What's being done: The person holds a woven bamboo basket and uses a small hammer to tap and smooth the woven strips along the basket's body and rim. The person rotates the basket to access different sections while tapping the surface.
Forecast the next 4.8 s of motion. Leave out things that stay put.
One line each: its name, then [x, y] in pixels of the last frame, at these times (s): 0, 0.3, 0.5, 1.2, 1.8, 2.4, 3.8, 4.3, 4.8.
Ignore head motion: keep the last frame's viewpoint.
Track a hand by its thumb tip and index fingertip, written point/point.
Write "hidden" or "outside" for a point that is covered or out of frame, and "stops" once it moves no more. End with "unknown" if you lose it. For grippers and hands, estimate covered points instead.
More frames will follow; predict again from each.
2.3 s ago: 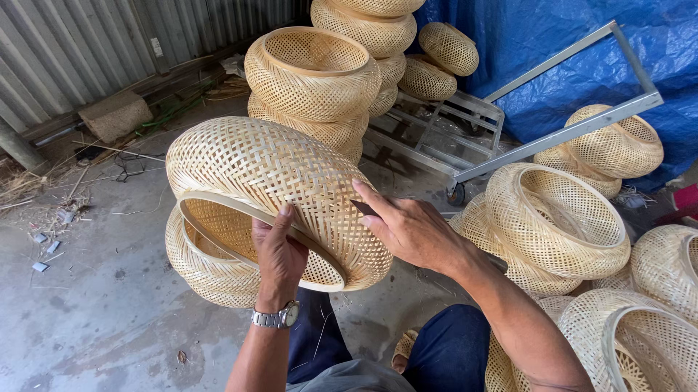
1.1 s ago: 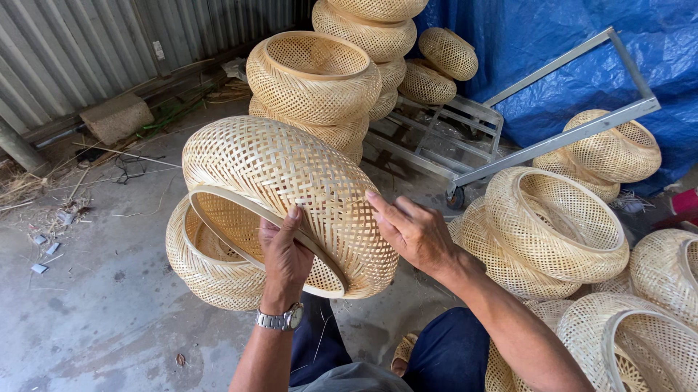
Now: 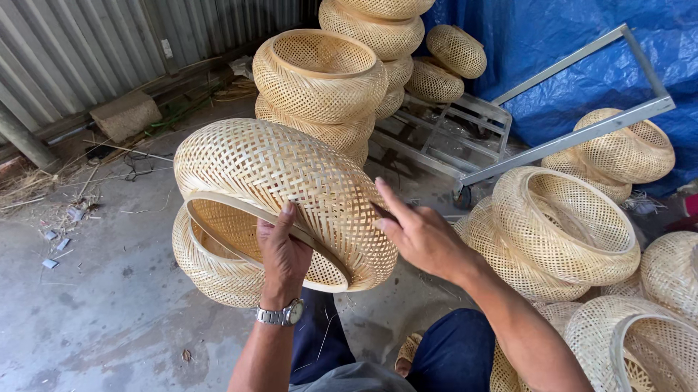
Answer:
round woven bamboo basket: [286, 196] [288, 193] [287, 192] [290, 211] [287, 211] [290, 195] stops
wooden-handled knife tool: [425, 237] [424, 234] [422, 231] hidden hidden [419, 219] [430, 246] [427, 244] [422, 248]
left hand: [287, 206]/[279, 192] [293, 204]/[285, 191] [296, 206]/[286, 190] [291, 202]/[287, 187] [288, 211]/[283, 204] [303, 205]/[297, 190] [305, 207]/[314, 193] [305, 208]/[313, 193] [272, 215]/[304, 192]
right hand: [383, 224]/[383, 179] [372, 224]/[372, 174] [372, 222]/[365, 176] [376, 199]/[363, 175] [389, 171]/[377, 133] [374, 216]/[367, 168] [363, 232]/[362, 185] [358, 229]/[352, 187] [357, 227]/[344, 200]

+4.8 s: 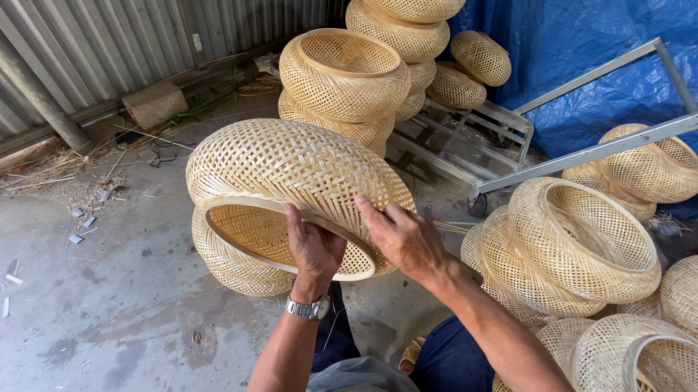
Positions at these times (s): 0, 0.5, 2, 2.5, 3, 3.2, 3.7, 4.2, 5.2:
wooden-handled knife tool: [431, 248] hidden [437, 251] [440, 252] [440, 266] [440, 271] [424, 256] [421, 243] [419, 242]
left hand: [286, 207]/[318, 188] [264, 204]/[295, 178] [246, 212]/[277, 188] [248, 211]/[279, 186] [228, 196]/[262, 175] [223, 197]/[257, 174] [231, 196]/[261, 170] stops
right hand: [367, 225]/[356, 196] [415, 198]/[418, 166] [377, 244]/[368, 195] [376, 235]/[360, 206] [409, 201]/[410, 171] [392, 230]/[381, 210] [373, 245]/[366, 199] [367, 246]/[352, 197] [360, 254]/[341, 213]

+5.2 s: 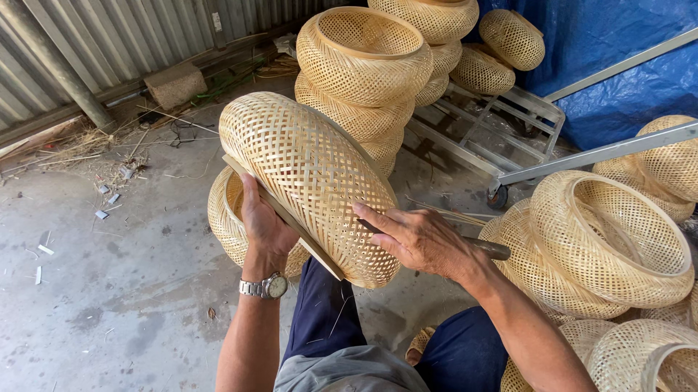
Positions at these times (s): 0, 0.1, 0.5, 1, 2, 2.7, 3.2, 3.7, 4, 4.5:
round woven bamboo basket: [310, 187] [310, 187] [313, 189] [313, 189] [325, 189] [318, 184] [321, 188] [322, 190] [335, 188] [348, 188]
wooden-handled knife tool: [436, 236] [436, 236] [435, 235] [435, 234] hidden [444, 262] [456, 282] [458, 291] [476, 280] [510, 260]
left hand: [244, 176]/[281, 157] [243, 176]/[282, 156] [245, 177]/[282, 159] [245, 176]/[283, 158] [282, 193]/[322, 177] [291, 193]/[312, 169] [320, 209]/[337, 183] [330, 216]/[346, 190] [321, 212]/[349, 189] [313, 197]/[342, 174]
right hand: [374, 245]/[356, 202] [374, 245]/[355, 203] [383, 206]/[372, 174] [372, 240]/[353, 197] [389, 216]/[402, 158] [393, 214]/[391, 179] [403, 223]/[414, 181] [406, 230]/[411, 194] [415, 232]/[415, 202] [445, 226]/[427, 200]

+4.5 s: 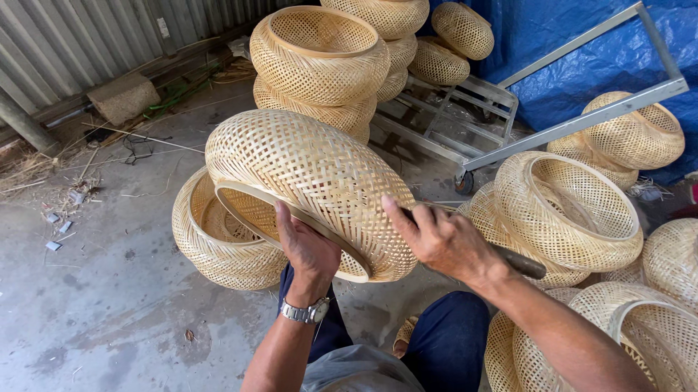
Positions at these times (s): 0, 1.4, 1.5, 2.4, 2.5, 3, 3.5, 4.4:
round woven bamboo basket: [312, 192] [279, 176] [271, 163] [224, 148] [230, 148] [250, 157] [261, 160] [289, 172]
wooden-handled knife tool: [471, 244] [436, 287] [423, 304] [368, 300] [364, 297] [353, 290] [350, 300] [426, 314]
left hand: [277, 204]/[305, 178] [256, 167]/[279, 178] [239, 153]/[267, 164] [185, 130]/[207, 111] [187, 128]/[209, 110] [201, 133]/[223, 118] [225, 146]/[251, 138] [264, 184]/[289, 179]
right hand: [410, 219]/[389, 196] [436, 228]/[421, 226] [431, 247]/[410, 253] [330, 280]/[342, 262] [331, 287]/[343, 269] [320, 286]/[334, 264] [314, 300]/[325, 278] [385, 277]/[380, 279]

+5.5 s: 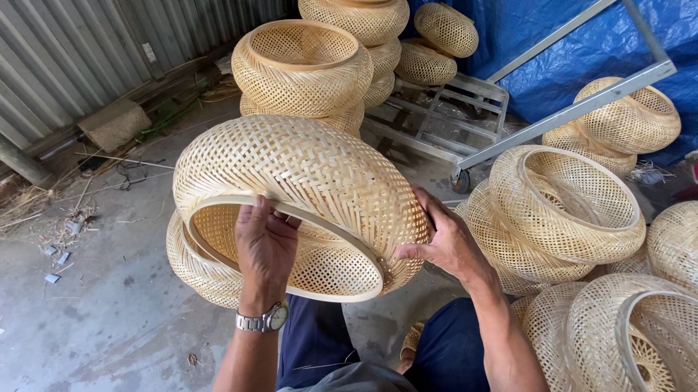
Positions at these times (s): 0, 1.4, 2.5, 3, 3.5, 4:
round woven bamboo basket: [301, 201] [322, 206] [363, 215] [379, 209] [444, 206] [445, 209]
wooden-handled knife tool: [445, 234] [457, 300] [453, 262] [446, 360] [419, 354] [409, 362]
left hand: [259, 201]/[263, 187] [346, 200]/[349, 191] [360, 174]/[371, 169] [424, 175]/[429, 186] [462, 234]/[461, 247] [476, 299]/[470, 303]
right hand: [397, 256]/[413, 188] [436, 269]/[442, 252] [437, 249]/[449, 249] [449, 295]/[431, 309] [437, 277]/[417, 272] [450, 292]/[441, 291]

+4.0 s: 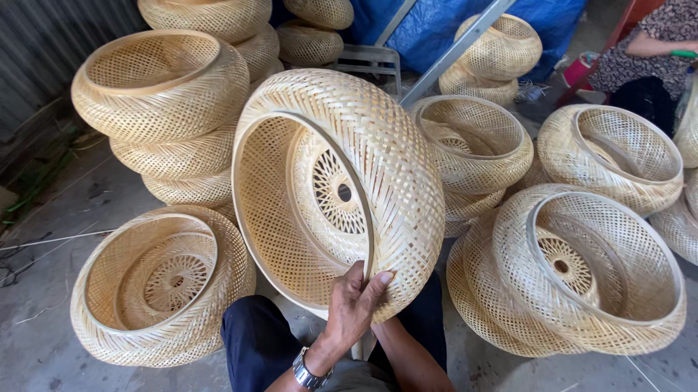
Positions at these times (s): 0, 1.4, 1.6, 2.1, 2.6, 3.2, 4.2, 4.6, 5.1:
round woven bamboo basket: [339, 196] [283, 215] [278, 207] [260, 197] [248, 193] [262, 212] [271, 220] [274, 213] [289, 193]
wooden-handled knife tool: [359, 348] [374, 341] [396, 300] [416, 211] [406, 210] [408, 215] [421, 209] [386, 287] [360, 324]
left hand: [387, 276]/[386, 280] [243, 140]/[261, 142] [240, 139]/[259, 138] [238, 143]/[258, 134] [234, 153]/[256, 143] [213, 164]/[234, 156] [211, 163]/[235, 155] [226, 167]/[245, 160] [234, 169]/[253, 161]
right hand: [382, 268]/[372, 270] [365, 286]/[367, 297] [406, 244]/[389, 259] [376, 164]/[363, 137] [365, 164]/[349, 144] [374, 178]/[366, 152] [392, 160]/[386, 143] [364, 243]/[370, 252] [342, 264]/[334, 275]

